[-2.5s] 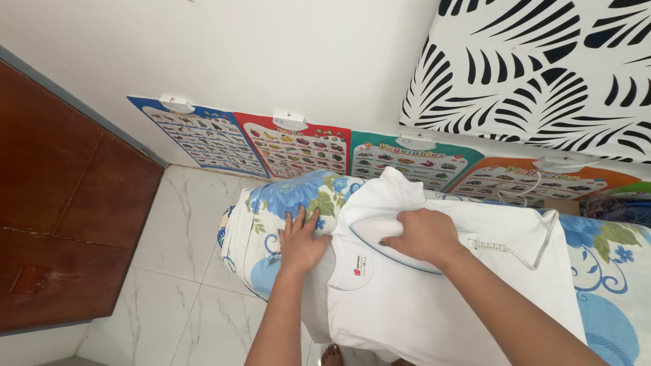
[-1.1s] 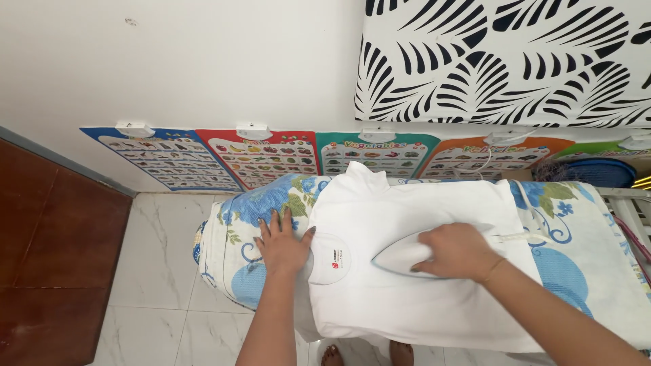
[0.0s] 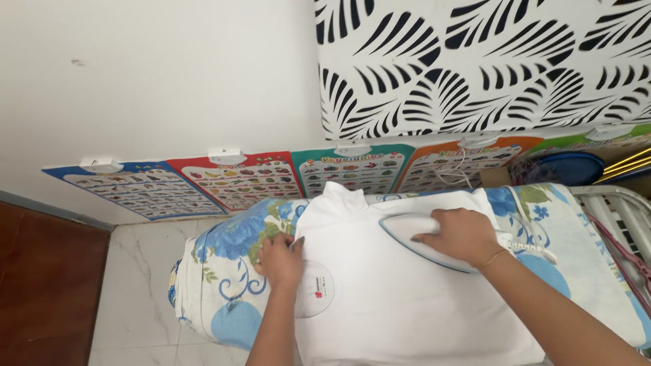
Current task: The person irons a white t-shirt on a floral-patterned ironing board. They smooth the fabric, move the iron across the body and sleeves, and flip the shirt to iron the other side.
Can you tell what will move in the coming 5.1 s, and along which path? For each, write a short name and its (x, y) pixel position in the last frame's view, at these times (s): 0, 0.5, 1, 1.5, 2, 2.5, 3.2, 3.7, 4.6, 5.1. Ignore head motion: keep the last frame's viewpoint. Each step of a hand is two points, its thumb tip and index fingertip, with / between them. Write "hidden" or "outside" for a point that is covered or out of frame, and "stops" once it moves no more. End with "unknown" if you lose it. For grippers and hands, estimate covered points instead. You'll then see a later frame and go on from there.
white and blue clothes iron: (439, 240) (408, 218) (504, 212) (496, 212) (477, 235) (475, 234) (448, 230) (438, 225) (406, 229) (410, 235)
white t-shirt: (402, 285) (394, 272) (406, 273) (406, 271) (406, 272) (408, 274) (404, 270) (407, 270) (402, 273) (401, 272)
right hand: (415, 240)/(438, 227) (387, 228)/(405, 215) (475, 204)/(504, 198) (475, 210)/(498, 198) (454, 222)/(480, 216) (449, 222)/(476, 220) (423, 228)/(445, 219) (417, 226)/(440, 217) (387, 235)/(404, 221) (389, 243)/(405, 229)

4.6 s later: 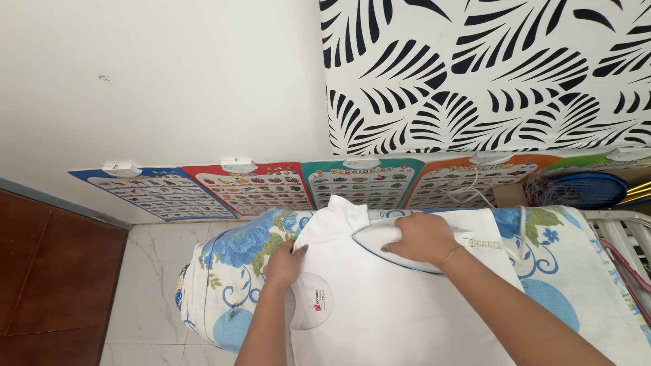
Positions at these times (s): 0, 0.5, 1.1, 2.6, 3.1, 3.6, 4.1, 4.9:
white and blue clothes iron: (407, 246) (410, 253) (403, 271) (427, 274) (437, 245) (438, 300) (448, 253) (439, 256)
right hand: (387, 251)/(405, 238) (388, 260)/(406, 246) (378, 271)/(400, 261) (404, 281)/(425, 266) (409, 239)/(434, 232) (416, 323)/(429, 303) (422, 250)/(450, 241) (414, 248)/(440, 241)

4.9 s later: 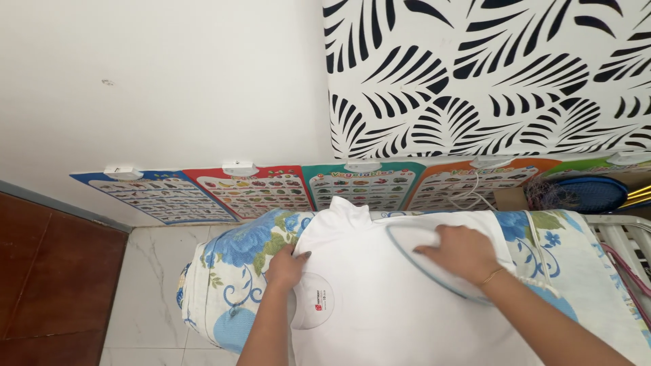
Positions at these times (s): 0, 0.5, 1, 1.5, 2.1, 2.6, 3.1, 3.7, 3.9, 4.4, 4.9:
white and blue clothes iron: (442, 259) (525, 252) (428, 307) (527, 312) (397, 314) (507, 310) (430, 274) (372, 256) (420, 257) (505, 252) (506, 256)
left hand: (308, 254)/(296, 249) (308, 251)/(292, 246) (305, 254)/(293, 251) (305, 252)/(293, 249) (298, 267)/(296, 269) (293, 270)/(293, 269) (297, 262)/(294, 272) (291, 266)/(290, 269) (290, 267)/(290, 268) stops
right hand: (417, 251)/(443, 244) (498, 229)/(529, 238) (400, 299)/(427, 294) (504, 284)/(539, 292) (371, 327)/(391, 312) (480, 288)/(512, 286) (407, 277)/(429, 265) (349, 262)/(368, 250) (395, 257)/(419, 247) (482, 229)/(510, 235) (483, 236)/(511, 238)

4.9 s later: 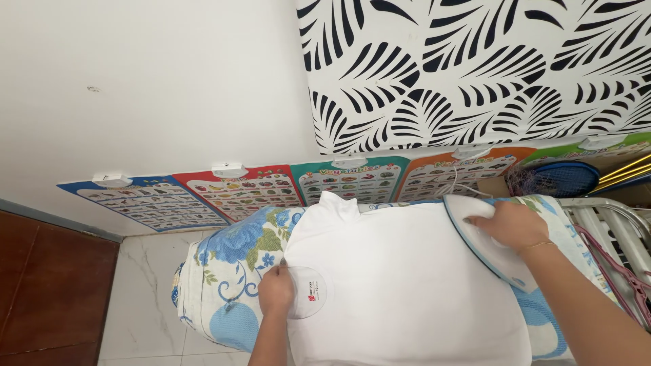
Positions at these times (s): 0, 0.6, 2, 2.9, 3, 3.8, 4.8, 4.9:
white and blue clothes iron: (490, 239) (507, 251) (606, 205) (584, 224) stops
white t-shirt: (400, 284) (398, 283) (389, 281) (389, 286) (392, 286) (406, 287) (415, 299) (415, 300)
left hand: (281, 265)/(281, 269) (280, 265)/(279, 268) (275, 262)/(274, 267) (285, 255)/(274, 264) (289, 256)/(277, 263) (289, 273)/(294, 270) (310, 251)/(310, 250) (316, 252)/(313, 256)
right hand: (468, 221)/(495, 222) (482, 229)/(513, 243) (631, 209)/(625, 205) (590, 252)/(638, 260) (554, 259)/(584, 257) (496, 265)/(509, 261) (484, 241)/(488, 239) (483, 242)/(486, 239)

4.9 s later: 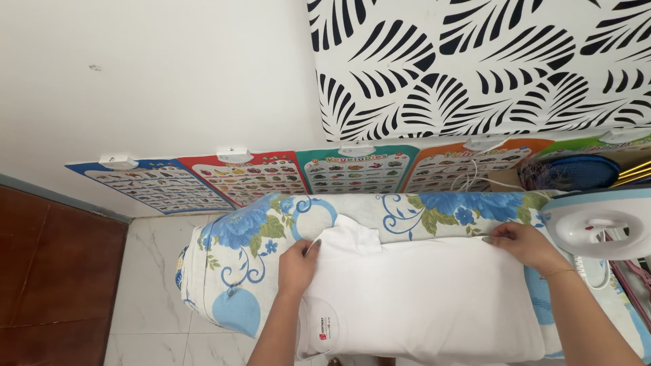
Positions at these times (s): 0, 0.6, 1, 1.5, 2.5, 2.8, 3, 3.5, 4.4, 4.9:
left hand: (318, 243)/(315, 247) (340, 227)/(342, 226) (347, 219)/(340, 221) (338, 215)/(335, 216) (313, 258)/(307, 261) (313, 257)/(306, 263) (313, 257)/(306, 262) (312, 256)/(305, 263) (311, 258)/(304, 262) (311, 259)/(303, 272)
right hand: (490, 240)/(493, 236) (373, 243)/(374, 236) (385, 232)/(385, 223) (380, 229)/(385, 226) (443, 236)/(447, 236) (483, 245)/(488, 245) (497, 250)/(498, 243) (510, 248)/(512, 240) (508, 242)/(520, 241) (604, 273)/(647, 286)

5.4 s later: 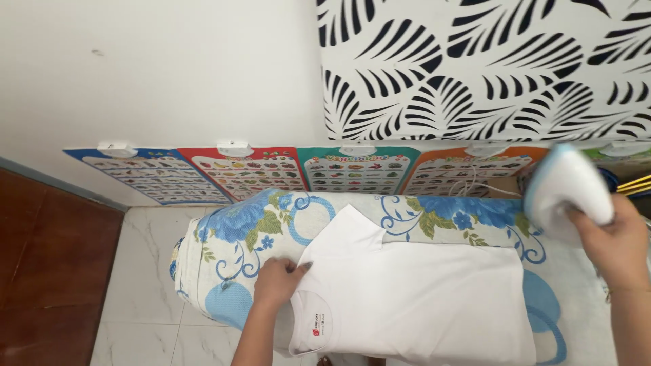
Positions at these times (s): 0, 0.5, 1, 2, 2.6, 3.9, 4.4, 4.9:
white and blue clothes iron: (568, 193) (361, 223) (362, 226) (361, 229) (364, 226) (365, 232) stops
white t-shirt: (409, 297) (397, 292) (396, 292) (393, 299) stops
left hand: (308, 267)/(293, 276) (304, 276)/(294, 279) (300, 277)/(292, 279) (300, 277)/(276, 240) stops
right hand: (563, 213)/(580, 210) (347, 251)/(351, 228) (346, 253)/(354, 230) (337, 247)/(350, 224) (338, 249)/(353, 225) (340, 253)/(354, 229) (346, 253)/(360, 230) (345, 256)/(360, 234)

